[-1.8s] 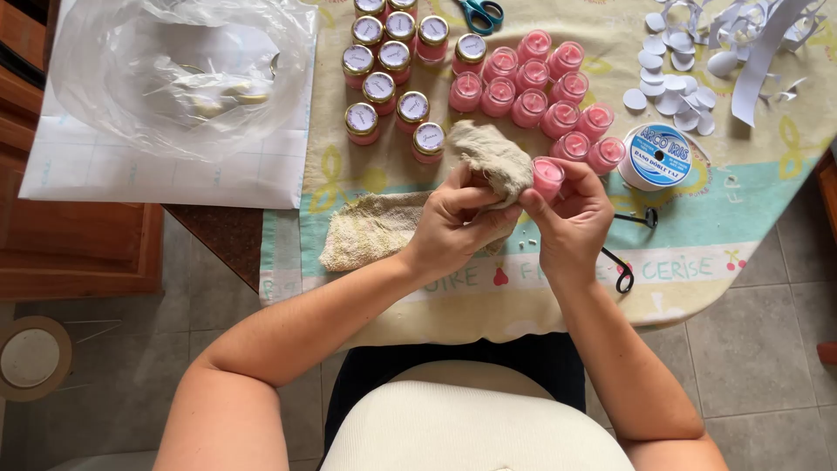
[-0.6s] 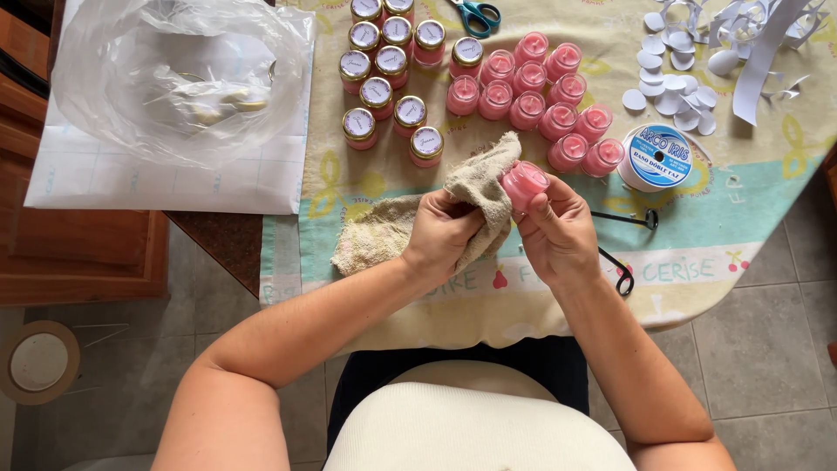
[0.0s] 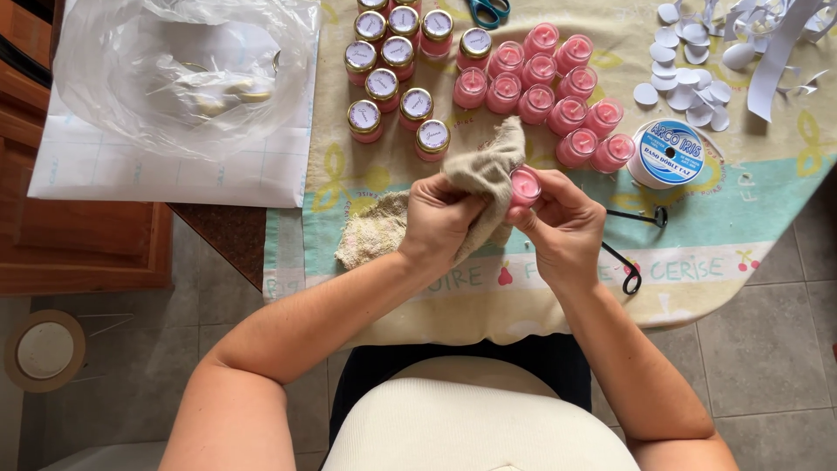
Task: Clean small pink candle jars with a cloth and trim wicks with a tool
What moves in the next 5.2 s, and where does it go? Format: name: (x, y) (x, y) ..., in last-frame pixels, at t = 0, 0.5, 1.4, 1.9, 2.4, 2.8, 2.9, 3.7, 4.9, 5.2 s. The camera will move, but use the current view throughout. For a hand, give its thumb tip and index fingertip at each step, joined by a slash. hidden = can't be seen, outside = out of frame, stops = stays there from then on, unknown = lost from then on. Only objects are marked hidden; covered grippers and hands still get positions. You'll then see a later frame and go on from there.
small pink candle jar: (523, 188) (546, 174) (514, 184) (502, 208) (563, 211) (562, 243) (545, 248) (503, 246) (490, 260) (514, 234)
smooth beige cloth: (485, 181) (472, 196) (469, 194) (460, 192) (458, 198) stops
textured beige terry cloth: (374, 230) (374, 230) (374, 230) (374, 230) (370, 234) (367, 237) (362, 239) (444, 232) (450, 267) (454, 267)
left hand: (492, 195)/(493, 179) (453, 175)/(462, 164) (500, 203)/(493, 186) (491, 184)/(488, 171) (440, 202)/(422, 216) (451, 287)/(429, 258) (441, 263)/(430, 254) (496, 279)/(481, 248) (433, 240)/(450, 222) (433, 248)/(456, 241)
right hand: (506, 209)/(523, 172) (518, 186)/(553, 148) (502, 204)/(517, 180) (493, 230)/(507, 187) (589, 227)/(568, 191) (579, 259)/(564, 227) (562, 262)/(549, 234) (511, 254)/(497, 236) (465, 282)/(500, 242) (490, 242)/(531, 229)

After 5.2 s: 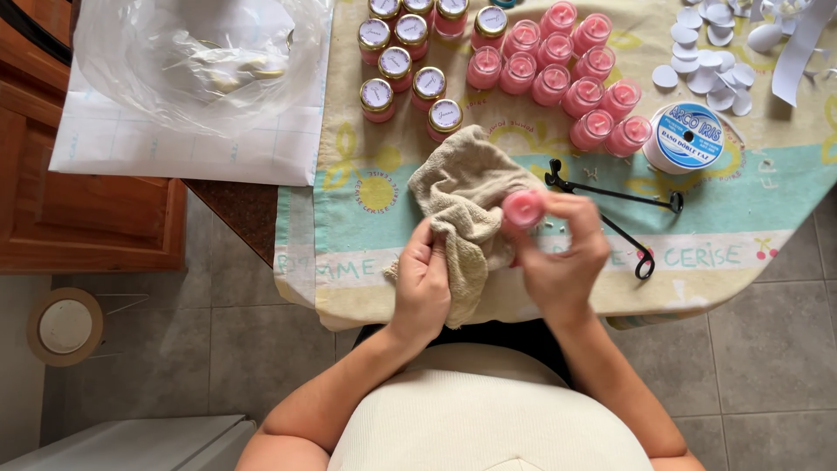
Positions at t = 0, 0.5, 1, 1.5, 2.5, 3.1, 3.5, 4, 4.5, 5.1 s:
small pink candle jar: (522, 212) (567, 224) (540, 221) (513, 223) (525, 217) (516, 214) (606, 187) (611, 220) (605, 197) (592, 200)
textured beige terry cloth: (460, 245) (425, 229) (483, 210) (489, 195) (476, 208) (476, 204) (405, 187) (352, 179) (329, 203) (329, 203)
left hand: (440, 225)/(463, 218) (417, 199)/(391, 204) (470, 238)/(468, 197) (485, 243)/(495, 197) (486, 223)/(479, 195) (483, 235)/(498, 211) (394, 232)/(417, 204) (365, 199)/(366, 188) (211, 68)/(234, 36) (298, 69)/(264, 47)
right hand: (497, 220)/(538, 207) (591, 233)/(562, 205) (520, 246)/(556, 204) (497, 245)/(541, 202) (506, 238)/(535, 197) (495, 232)/(531, 203) (617, 210)/(618, 168) (640, 240)/(597, 174) (609, 216)/(623, 173) (592, 219)/(608, 178)

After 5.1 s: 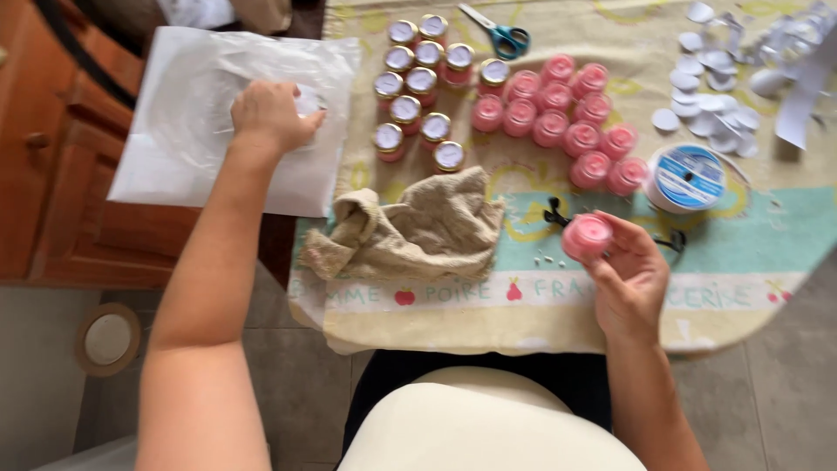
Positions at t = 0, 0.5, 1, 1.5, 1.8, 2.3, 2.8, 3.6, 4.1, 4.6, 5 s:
small pink candle jar: (587, 238) (609, 234) (621, 234) (620, 242) (618, 248) (570, 252) (468, 262) (475, 264) (483, 247) (598, 247) (610, 268)
textured beige terry cloth: (341, 235) (341, 235) (341, 235) (341, 235) (341, 235) (364, 230) (425, 220) (433, 234) (428, 225) (388, 222) (384, 237)
gold jar lid with white label: hidden hidden (404, 215) (515, 319) (534, 308) stops
left hand: (324, 114)/(297, 96) (318, 103)/(292, 114) (412, 233)/(413, 186) (508, 337)/(524, 311) (486, 267)/(477, 227) (369, 258)/(352, 256) (441, 280)/(448, 234) (455, 273)/(460, 233) (449, 283)/(464, 241) (405, 257)/(406, 234) (531, 325)/(527, 290)
right hand: (587, 256)/(604, 218) (640, 247)/(600, 215) (662, 240)/(594, 219) (662, 249)/(596, 224) (660, 260)/(600, 229) (602, 266)/(569, 233) (459, 285)/(484, 243) (464, 280)/(493, 250) (475, 256)/(497, 233) (622, 269)/(598, 218) (635, 286)/(611, 237)

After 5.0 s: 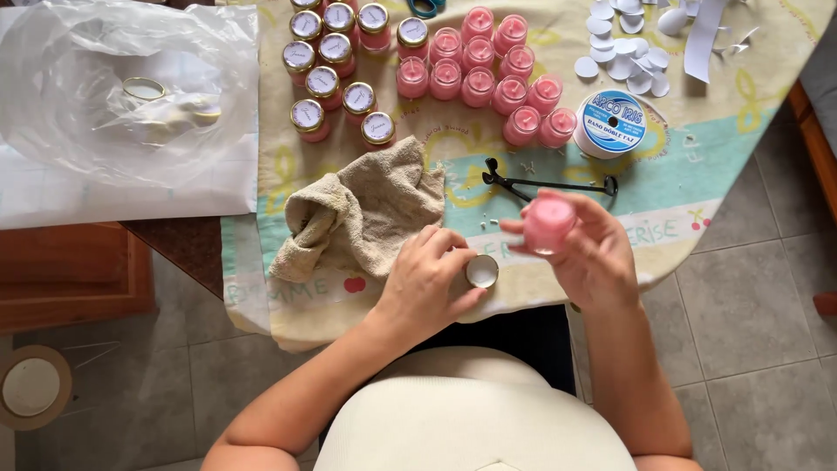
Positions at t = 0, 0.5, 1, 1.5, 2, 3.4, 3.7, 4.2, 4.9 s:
small pink candle jar: (548, 224) (511, 264) (507, 266) (509, 266) (491, 266) (294, 104) stops
small pink candle jar: (557, 128) (557, 128) (557, 128) (557, 128) (557, 128) (557, 128) (557, 128) (557, 128) (574, 177)
gold jar lid with white label: (481, 271) (489, 265) (485, 265) (487, 264) (473, 266) (292, 96) stops
black metal wick trimmer: (543, 190) (543, 190) (543, 190) (543, 190) (543, 190) (543, 190) (524, 213) (553, 206) (553, 206)
left hand: (484, 292)/(475, 259) (492, 287)/(491, 245) (491, 292)/(492, 244) (497, 291)/(494, 243) (483, 285)/(486, 242) (295, 236)/(283, 207) (289, 255)/(283, 242) (301, 252)/(291, 240) (316, 251)/(290, 253)
right hand: (574, 238)/(547, 194) (498, 278)/(510, 245) (493, 276)/(505, 251) (490, 278)/(508, 253) (476, 297)/(502, 226) (578, 237)/(589, 213) (585, 256)/(587, 196) (577, 168)/(600, 132) (561, 193)/(591, 164)

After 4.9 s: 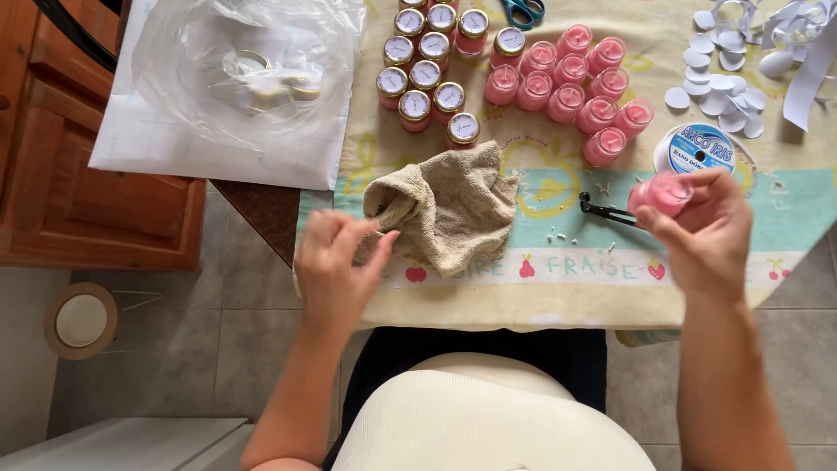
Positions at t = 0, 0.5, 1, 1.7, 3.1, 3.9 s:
small pink candle jar: (659, 198) (584, 238) (550, 235) (530, 236) (553, 234) (532, 248)
smooth beige cloth: (464, 207) (465, 195) (454, 210) (484, 223) (476, 229) (475, 230)
left hand: (393, 231)/(371, 228) (427, 248)/(430, 240) (426, 234)/(427, 222) (525, 261)/(513, 235) (522, 276)/(501, 232) (530, 268)/(485, 235)
right hand: (643, 212)/(680, 187) (565, 255)/(590, 213) (581, 238)/(564, 214) (516, 264)/(543, 216) (575, 243)/(559, 219) (545, 262)/(542, 237)

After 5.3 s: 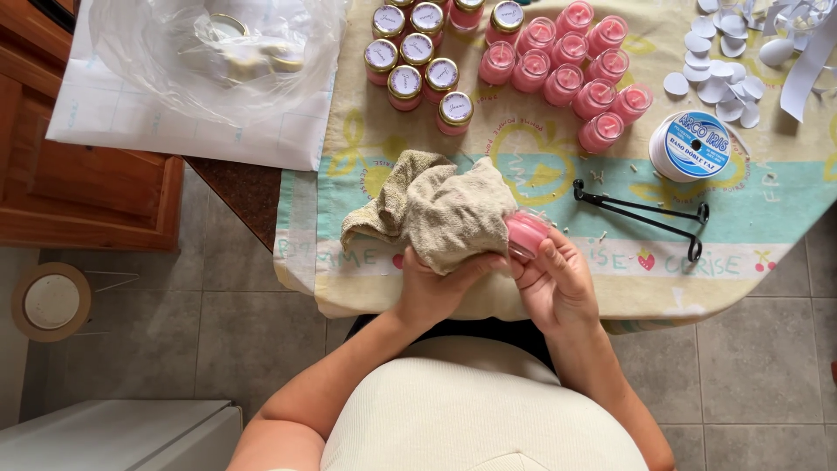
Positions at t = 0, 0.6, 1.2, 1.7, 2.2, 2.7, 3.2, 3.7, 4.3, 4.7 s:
small pink candle jar: (527, 235) (516, 249) (524, 240) (557, 240) (539, 238) (563, 249) (570, 192) (499, 271) (523, 200) (508, 206)
smooth beige cloth: (458, 216) (458, 227) (447, 229) (446, 215) (443, 217) (464, 235) (478, 230) (483, 211) (495, 220) (489, 210)
left hand: (500, 262)/(484, 237) (494, 267)/(455, 235) (478, 259)/(431, 246) (476, 245)/(465, 237) (447, 276)/(440, 237) (447, 282)/(455, 247) (387, 253)/(430, 253) (428, 265)/(443, 232) (463, 231)/(455, 192) (475, 217)/(498, 191)
right hand: (545, 244)/(524, 219) (528, 257)/(509, 234) (542, 251)/(524, 227) (593, 251)/(533, 219) (556, 248)/(546, 222) (569, 266)/(568, 229) (580, 202)/(571, 177) (493, 294)/(494, 250) (517, 225)/(541, 173) (488, 228)/(522, 195)

